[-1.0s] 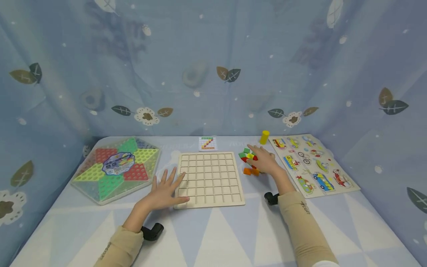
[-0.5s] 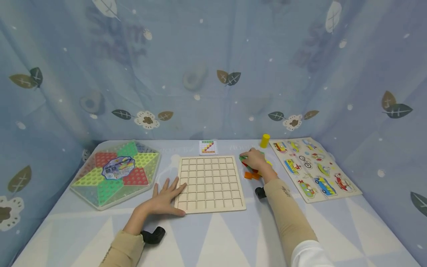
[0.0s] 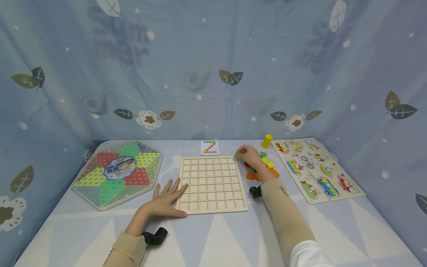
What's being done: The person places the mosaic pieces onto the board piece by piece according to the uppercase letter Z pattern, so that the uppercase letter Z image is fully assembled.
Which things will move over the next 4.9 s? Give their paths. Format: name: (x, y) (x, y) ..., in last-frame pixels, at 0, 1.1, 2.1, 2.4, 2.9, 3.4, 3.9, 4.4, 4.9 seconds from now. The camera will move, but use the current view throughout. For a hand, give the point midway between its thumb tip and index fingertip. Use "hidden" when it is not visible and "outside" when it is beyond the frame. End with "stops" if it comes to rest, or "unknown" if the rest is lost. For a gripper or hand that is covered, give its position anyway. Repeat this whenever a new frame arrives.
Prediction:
green square tile: (237, 155) (194, 161) stops
green square tile: (250, 154) (250, 154) (243, 152) (242, 151) (212, 154) (202, 161) stops
right hand: (234, 154) (192, 159) (247, 153) (239, 149) (209, 153) (199, 159) (208, 155) (243, 161) (250, 166)

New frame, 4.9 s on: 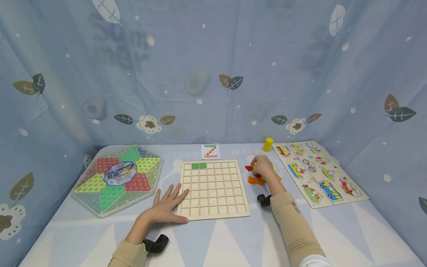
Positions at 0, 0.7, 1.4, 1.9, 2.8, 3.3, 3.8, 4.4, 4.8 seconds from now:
green square tile: hidden (226, 164) (210, 165) stops
green square tile: (259, 160) (259, 160) (259, 160) (259, 160) (255, 159) (253, 159) (227, 159) (218, 165) (218, 165)
right hand: (251, 170) (223, 162) (207, 164) (219, 158) (255, 158) (250, 155) (225, 157) (215, 164) (221, 158)

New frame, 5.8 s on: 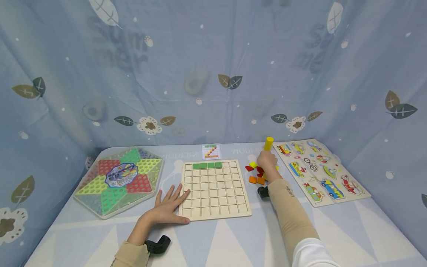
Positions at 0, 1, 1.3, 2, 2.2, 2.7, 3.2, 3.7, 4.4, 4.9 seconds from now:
red quarter-circle tile: (250, 168) (250, 168) (250, 168) (250, 168) (250, 168) (243, 164) (229, 169) stops
right hand: (259, 159) (227, 160) (224, 162) (240, 158) (244, 165) (239, 166) (226, 167) (225, 168) (225, 169) (245, 161)

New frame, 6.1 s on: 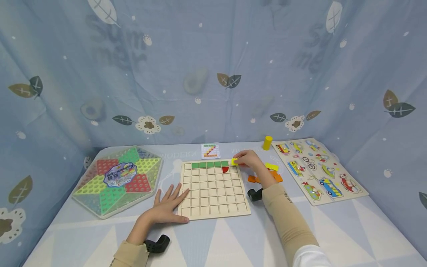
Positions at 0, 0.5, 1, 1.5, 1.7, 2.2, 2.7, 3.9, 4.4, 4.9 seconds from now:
yellow square tile: (235, 162) (218, 168) stops
red quarter-circle tile: (258, 169) (258, 169) (258, 169) (258, 168) (258, 168) (258, 168) (245, 166) (219, 176) stops
yellow square tile: (269, 165) (269, 165) (269, 165) (269, 165) (269, 165) (269, 165) (269, 165) (269, 165) (263, 164) (256, 163)
right hand: (232, 161) (216, 167) (217, 168) (232, 164) (239, 164) (254, 167) (240, 161) (220, 170) (252, 161) (261, 163)

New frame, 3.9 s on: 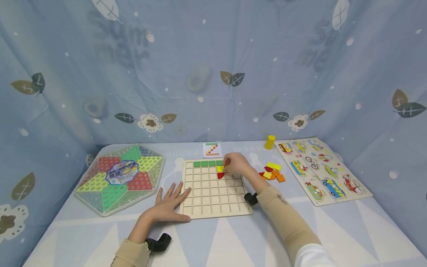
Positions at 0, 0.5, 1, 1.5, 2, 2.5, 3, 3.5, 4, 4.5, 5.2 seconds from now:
yellow square tile: (270, 165) (264, 163) (259, 162) (253, 161) (226, 167) (214, 176) stops
red quarter-circle tile: (268, 169) (268, 169) (268, 169) (268, 169) (268, 169) (268, 169) (268, 169) (268, 169) (268, 169) (265, 172) (230, 174)
right hand: (222, 169) (255, 161) (264, 163) (250, 158) (224, 165) (211, 173) (211, 173) (230, 167) (257, 167) (260, 170) (227, 172)

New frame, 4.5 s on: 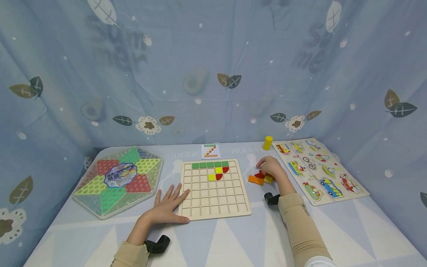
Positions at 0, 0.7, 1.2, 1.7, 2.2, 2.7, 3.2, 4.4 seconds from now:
red quarter-circle tile: (262, 172) (228, 175) (213, 184) stops
yellow square tile: (268, 179) (268, 179) (268, 179) (268, 179) (268, 179) (268, 178) (267, 178) (204, 182)
right hand: (258, 170) (225, 173) (212, 181) (211, 182) (223, 175) (253, 173) (264, 180) (202, 181)

